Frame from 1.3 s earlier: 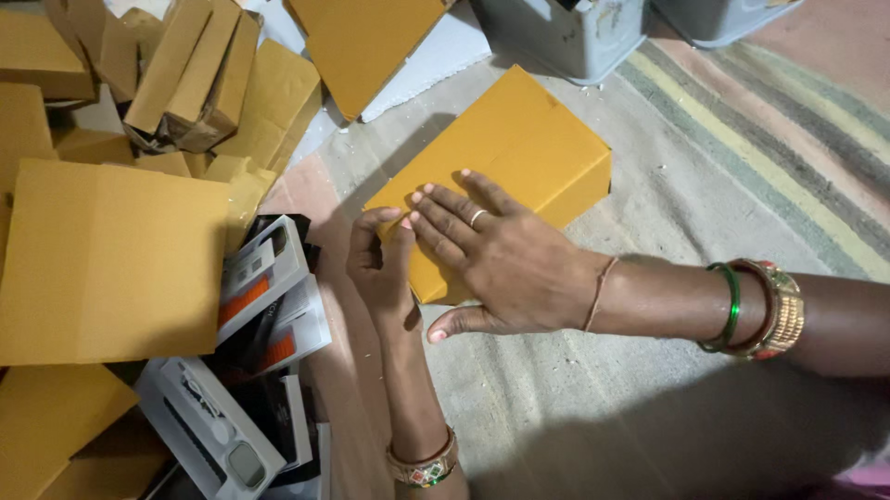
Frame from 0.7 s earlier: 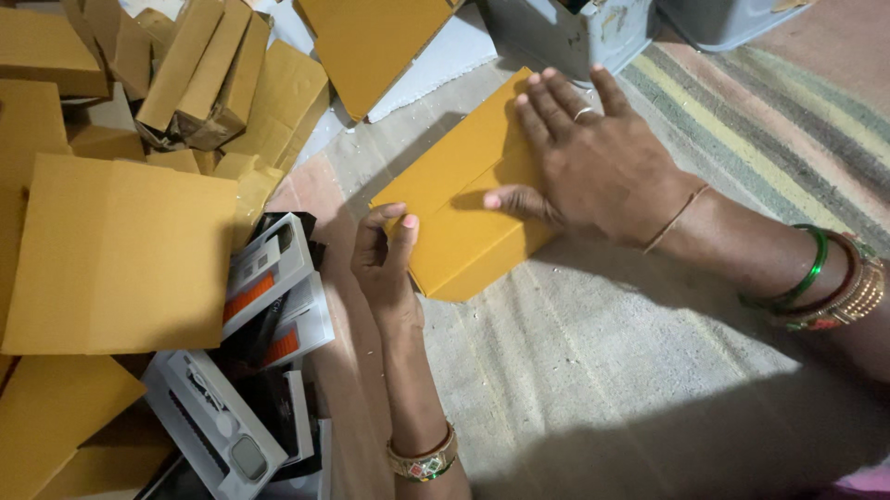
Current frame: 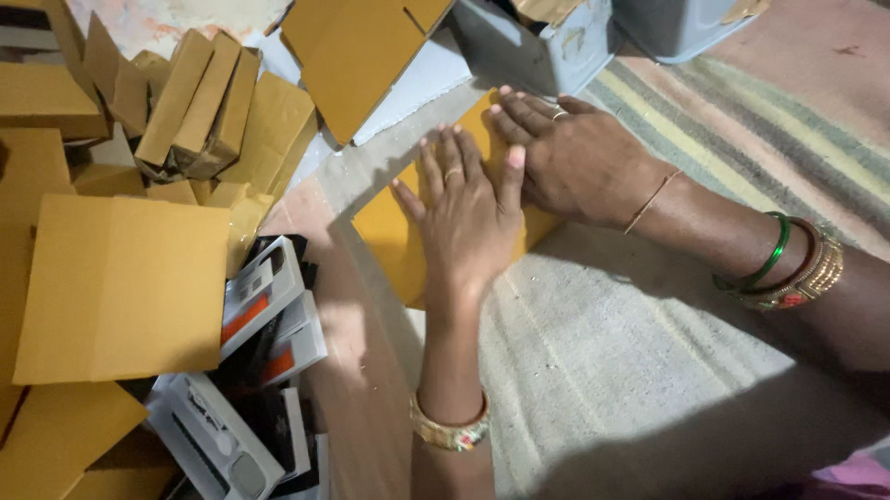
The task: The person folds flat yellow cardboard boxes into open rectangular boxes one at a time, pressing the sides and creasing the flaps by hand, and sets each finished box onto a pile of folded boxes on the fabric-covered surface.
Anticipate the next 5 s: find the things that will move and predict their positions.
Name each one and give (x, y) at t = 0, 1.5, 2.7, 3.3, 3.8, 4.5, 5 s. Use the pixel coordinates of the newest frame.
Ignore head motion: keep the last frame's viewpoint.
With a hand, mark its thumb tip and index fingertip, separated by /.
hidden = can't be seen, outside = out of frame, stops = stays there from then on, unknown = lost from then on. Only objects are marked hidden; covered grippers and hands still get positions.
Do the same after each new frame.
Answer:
yellow cardboard box: (466, 197) (472, 198) (488, 195) (494, 206) (499, 210) (501, 219) (504, 220)
left hand: (518, 152)/(454, 123) (387, 243)/(408, 251) (478, 291)/(471, 244) (538, 340)/(500, 265) (508, 316)/(500, 293) (448, 293)/(452, 264) (438, 289)/(449, 286)
right hand: (513, 172)/(496, 105) (504, 139)/(511, 78) (568, 34)/(541, 74) (544, 111)/(522, 97) (551, 171)/(523, 163) (580, 174)/(570, 182) (570, 153)/(566, 155)

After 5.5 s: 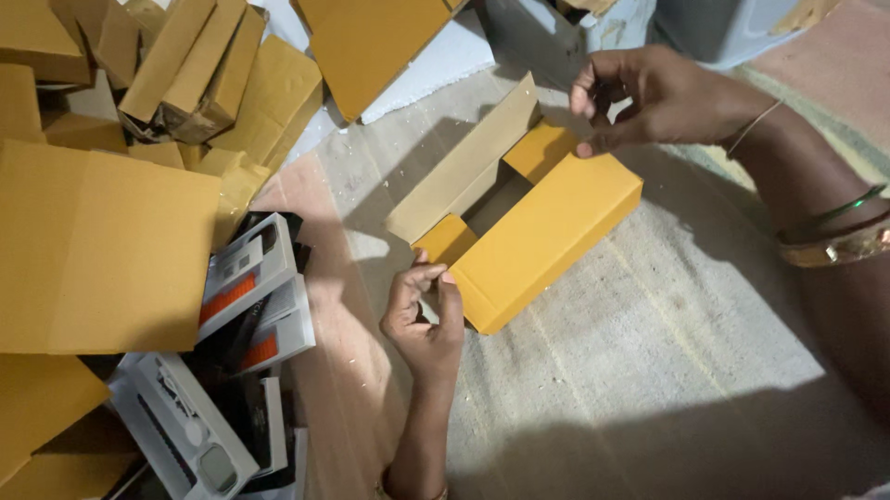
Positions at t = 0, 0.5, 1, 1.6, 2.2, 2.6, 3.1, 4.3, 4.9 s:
yellow cardboard box: (517, 215) (521, 215) (540, 218) (541, 220) (533, 218) (527, 219) (523, 205) (482, 200) (472, 189)
left hand: (445, 278)/(443, 273) (452, 259)/(394, 230) (440, 249)/(440, 230) (438, 254)/(445, 232) (465, 260)/(415, 224) (469, 277)/(412, 226) (470, 273)/(415, 228) (427, 246)/(400, 220) (585, 186)/(500, 70)
right hand: (581, 153)/(574, 117) (576, 162)/(535, 96) (581, 132)/(560, 117) (582, 142)/(564, 129) (569, 166)/(597, 119) (571, 172)/(549, 135) (567, 147)/(540, 119) (523, 125)/(501, 88) (524, 104)/(501, 64)

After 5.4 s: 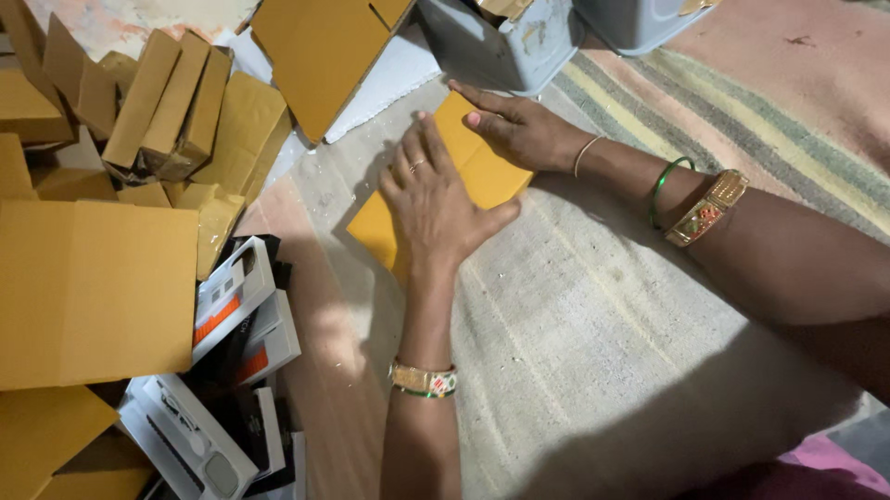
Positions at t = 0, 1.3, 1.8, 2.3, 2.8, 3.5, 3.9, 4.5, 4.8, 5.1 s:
yellow cardboard box: (441, 187) (441, 191) (457, 183) (454, 186) (464, 183) (475, 177) (474, 176) (483, 164) (473, 173) (476, 174)
left hand: (514, 202)/(419, 117) (545, 177)/(445, 88) (444, 188)/(358, 164) (423, 223)/(408, 204) (426, 220)/(413, 197) (435, 213)/(407, 200) (444, 212)/(403, 193) (482, 197)/(366, 166) (566, 160)/(452, 98) (579, 154)/(466, 74)
right hand: (469, 119)/(455, 90) (472, 113)/(457, 81) (475, 116)/(459, 81) (492, 115)/(476, 70) (440, 265)/(407, 194) (488, 86)/(477, 60) (490, 89)/(473, 81) (493, 86)/(476, 79) (495, 87)/(477, 78) (505, 87)/(483, 72)

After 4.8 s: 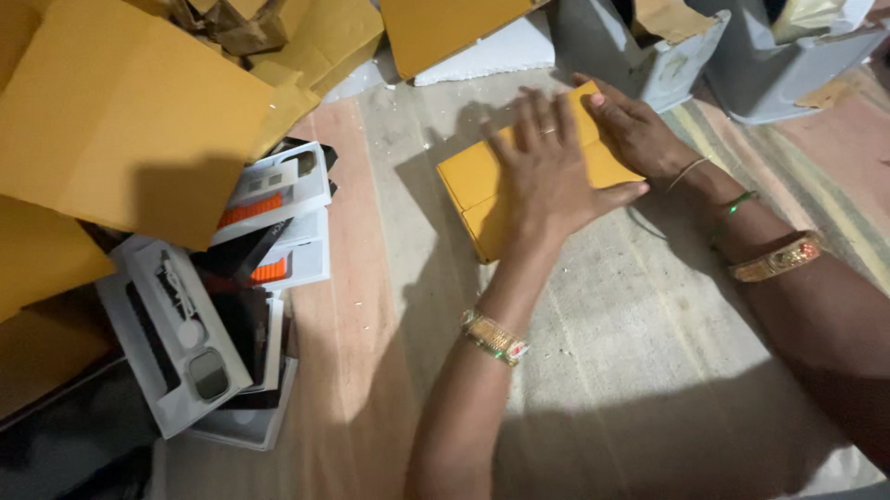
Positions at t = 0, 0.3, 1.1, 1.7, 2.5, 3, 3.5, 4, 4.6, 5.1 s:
yellow cardboard box: (540, 169) (538, 173) (539, 169) (543, 174) (531, 182) (572, 171) (551, 181) (539, 172) (530, 188) (554, 188)
left hand: (641, 190)/(559, 91) (646, 190)/(579, 75) (520, 194)/(432, 141) (497, 190)/(483, 171) (491, 198)/(468, 180) (510, 232)/(511, 191) (489, 245)/(510, 187) (558, 240)/(490, 168) (633, 212)/(566, 95) (544, 256)/(459, 158)
right hand: (596, 99)/(575, 85) (602, 104)/(582, 83) (592, 100)/(570, 84) (592, 114)/(604, 61) (564, 143)/(583, 72) (685, 42)/(602, 79) (591, 131)/(573, 114) (567, 119)/(563, 100) (580, 134)/(569, 109) (584, 138)/(575, 112)

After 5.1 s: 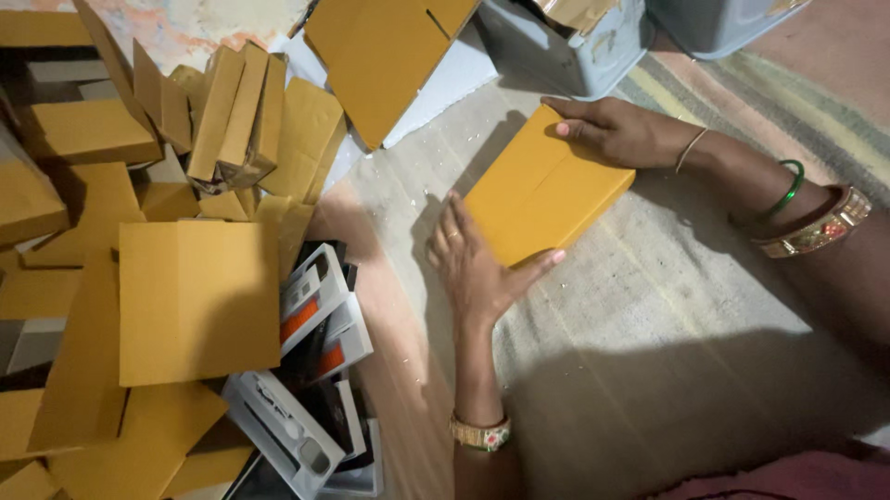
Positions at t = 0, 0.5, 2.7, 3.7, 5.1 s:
yellow cardboard box: (545, 187) (527, 206) hidden hidden hidden
yellow cardboard box: (385, 56) (385, 56) (385, 56) (285, 41) (501, 187)
left hand: (558, 256)/(448, 196) (483, 253)/(447, 225) unknown
right hand: (553, 133)/(540, 102) (560, 132)/(547, 107) (547, 129)/(547, 89) (549, 107)/(537, 100) (627, 88)/(566, 74)

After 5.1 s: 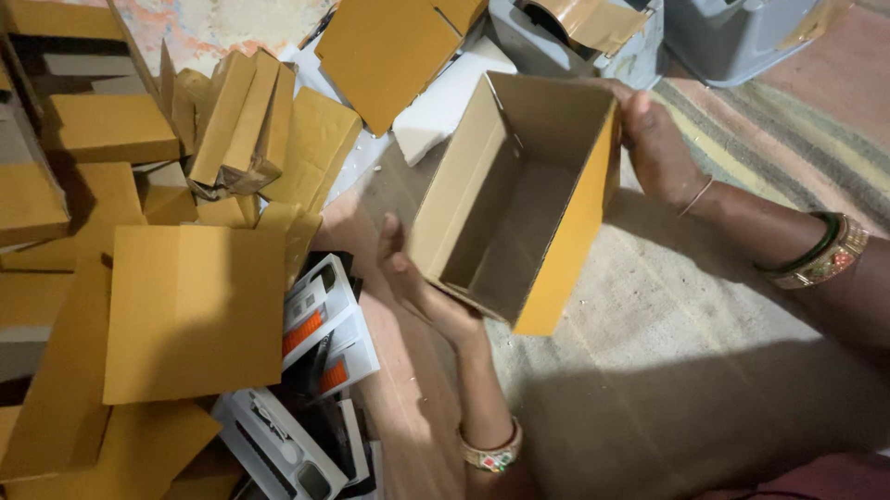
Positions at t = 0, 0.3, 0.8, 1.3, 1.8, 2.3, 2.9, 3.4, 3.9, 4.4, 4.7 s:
yellow cardboard box: (517, 201) (529, 218) (529, 223) (528, 225) (529, 221) (523, 225) (532, 225) (536, 226) stops
left hand: (399, 256)/(406, 223) (382, 252)/(384, 222) (483, 241)/(366, 216) (493, 312)/(477, 267) (511, 317)/(489, 315) (474, 290)/(480, 271) (433, 253)/(405, 227) (413, 254)/(406, 255) (453, 275)/(431, 280) (480, 288)/(455, 279) (478, 280)/(449, 274)
right hand: (651, 108)/(583, 96) (656, 116)/(597, 123) (684, 122)/(574, 187) (637, 172)/(610, 180) (643, 137)/(618, 161) (623, 132)/(578, 159) (589, 171)/(559, 77) (594, 172)/(560, 79) (597, 173)/(558, 105) (587, 169)/(577, 160) (586, 165)/(568, 159)

